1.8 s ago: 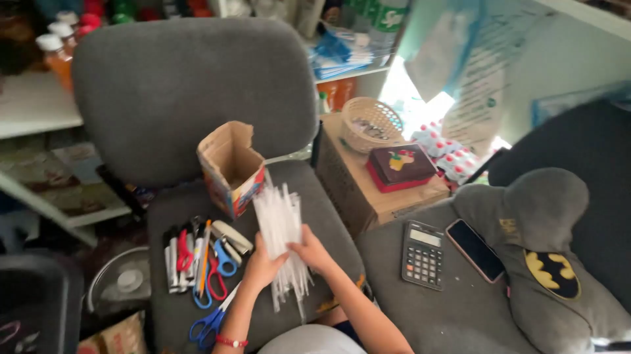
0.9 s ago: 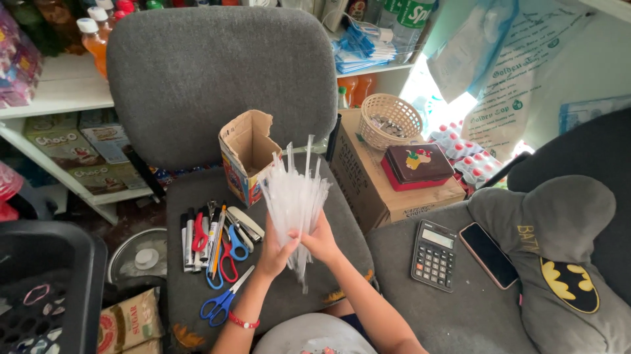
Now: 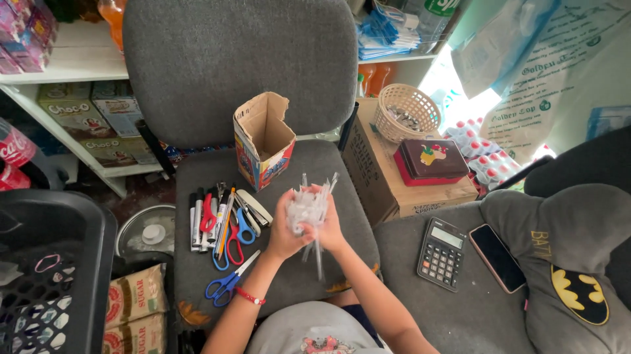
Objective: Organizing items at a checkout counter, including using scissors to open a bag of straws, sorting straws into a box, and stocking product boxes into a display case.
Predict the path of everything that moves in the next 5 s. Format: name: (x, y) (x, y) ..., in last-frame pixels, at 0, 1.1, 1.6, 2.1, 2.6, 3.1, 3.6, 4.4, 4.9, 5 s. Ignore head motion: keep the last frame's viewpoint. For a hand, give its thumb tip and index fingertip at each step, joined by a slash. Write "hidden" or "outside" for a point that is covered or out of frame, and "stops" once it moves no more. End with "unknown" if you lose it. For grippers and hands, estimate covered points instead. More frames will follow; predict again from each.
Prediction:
bundle of white wrapped straws: (309, 211) hidden hidden (302, 225) (286, 236) hidden hidden hidden hidden hidden

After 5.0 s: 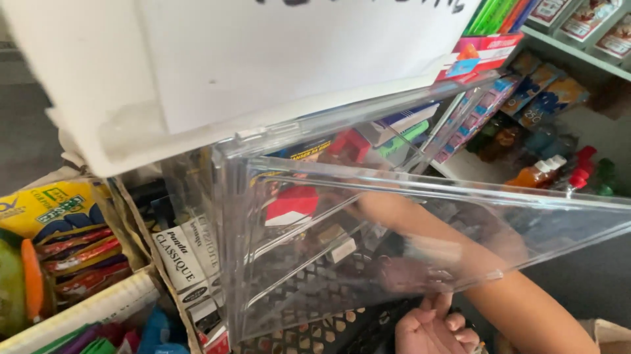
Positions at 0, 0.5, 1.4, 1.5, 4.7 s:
green Fortune cigarette pack: (334, 196) (351, 207) outside outside hidden
red and white cigarette pack: (292, 205) (293, 287) hidden hidden hidden
left hand: (432, 314)/(435, 281) (425, 307)/(432, 288) outside outside unknown
right hand: (333, 190)/(322, 178) (361, 212)/(363, 187) outside outside unknown

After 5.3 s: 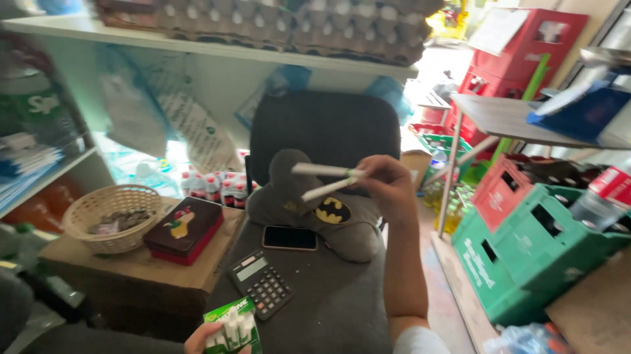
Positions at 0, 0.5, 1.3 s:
green Fortune cigarette pack: (233, 328) (188, 346) outside
two white cigarettes: (330, 179) (217, 243) (175, 250)
left hand: (249, 338)/(218, 324) (201, 351)/(164, 325) outside/(35, 353)
right hand: (357, 183)/(366, 175) (248, 240)/(256, 228) (207, 249)/(212, 236)

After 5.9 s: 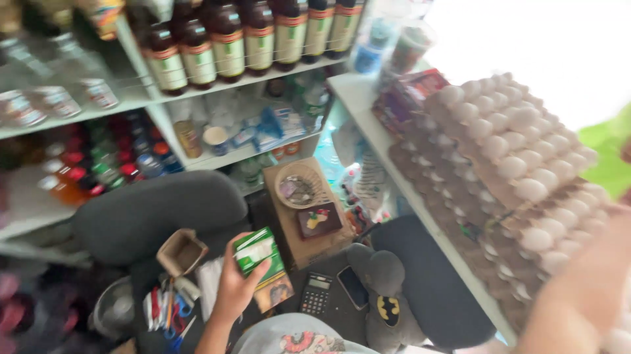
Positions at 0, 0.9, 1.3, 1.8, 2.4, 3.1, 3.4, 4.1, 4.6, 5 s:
green Fortune cigarette pack: (261, 265) (265, 271) (251, 283) (266, 286) (273, 287) (266, 283) (276, 282) (238, 321) (161, 308) (142, 351)
handful of coins: hidden hidden (313, 227) (298, 248) (293, 255) (302, 249) (297, 253) hidden hidden hidden
left hand: (267, 261)/(252, 238) (269, 268)/(258, 250) (255, 281)/(247, 266) (267, 256)/(272, 261) (280, 259)/(284, 249) (279, 254)/(278, 250) (287, 254)/(287, 249) (226, 290)/(236, 287) (135, 300)/(143, 290) (124, 352)/(132, 330)

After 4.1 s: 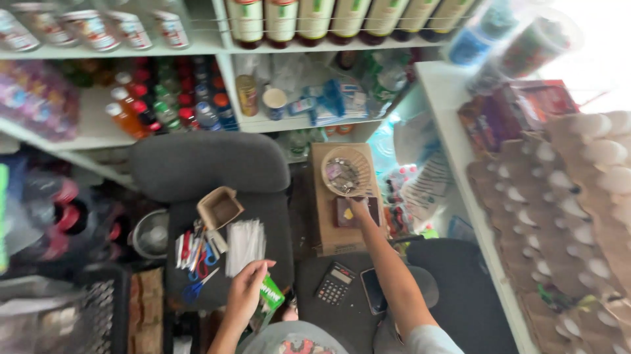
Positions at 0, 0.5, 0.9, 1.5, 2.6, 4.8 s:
green Fortune cigarette pack: (267, 298) (201, 261) (175, 295) (236, 307) (156, 293) outside
left hand: (264, 266)/(274, 265) (179, 250)/(187, 241) (159, 294)/(170, 274) (232, 305)/(233, 282) (99, 337)/(83, 317) unknown
right hand: (343, 197)/(346, 199) (195, 279)/(203, 268) (170, 301)/(177, 292) (240, 310)/(241, 281) (158, 303)/(144, 286) (16, 344)/(9, 352)

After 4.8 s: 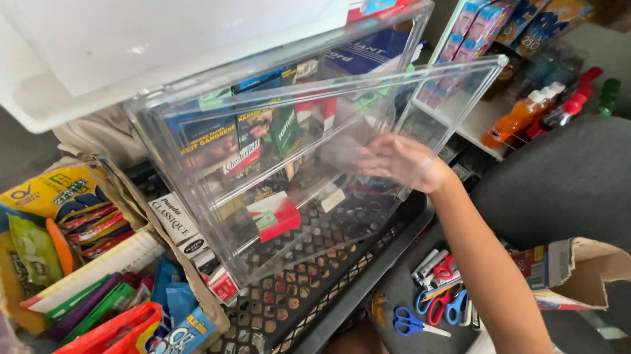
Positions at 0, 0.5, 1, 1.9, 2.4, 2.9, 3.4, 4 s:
bundle of white wrapped straws: (525, 351) (525, 351) (525, 351) outside outside outside outside outside
clear plastic display case door: (315, 167) (373, 223) stops
right hand: (388, 144)/(364, 148) (470, 209)/(453, 208) outside outside outside outside outside outside

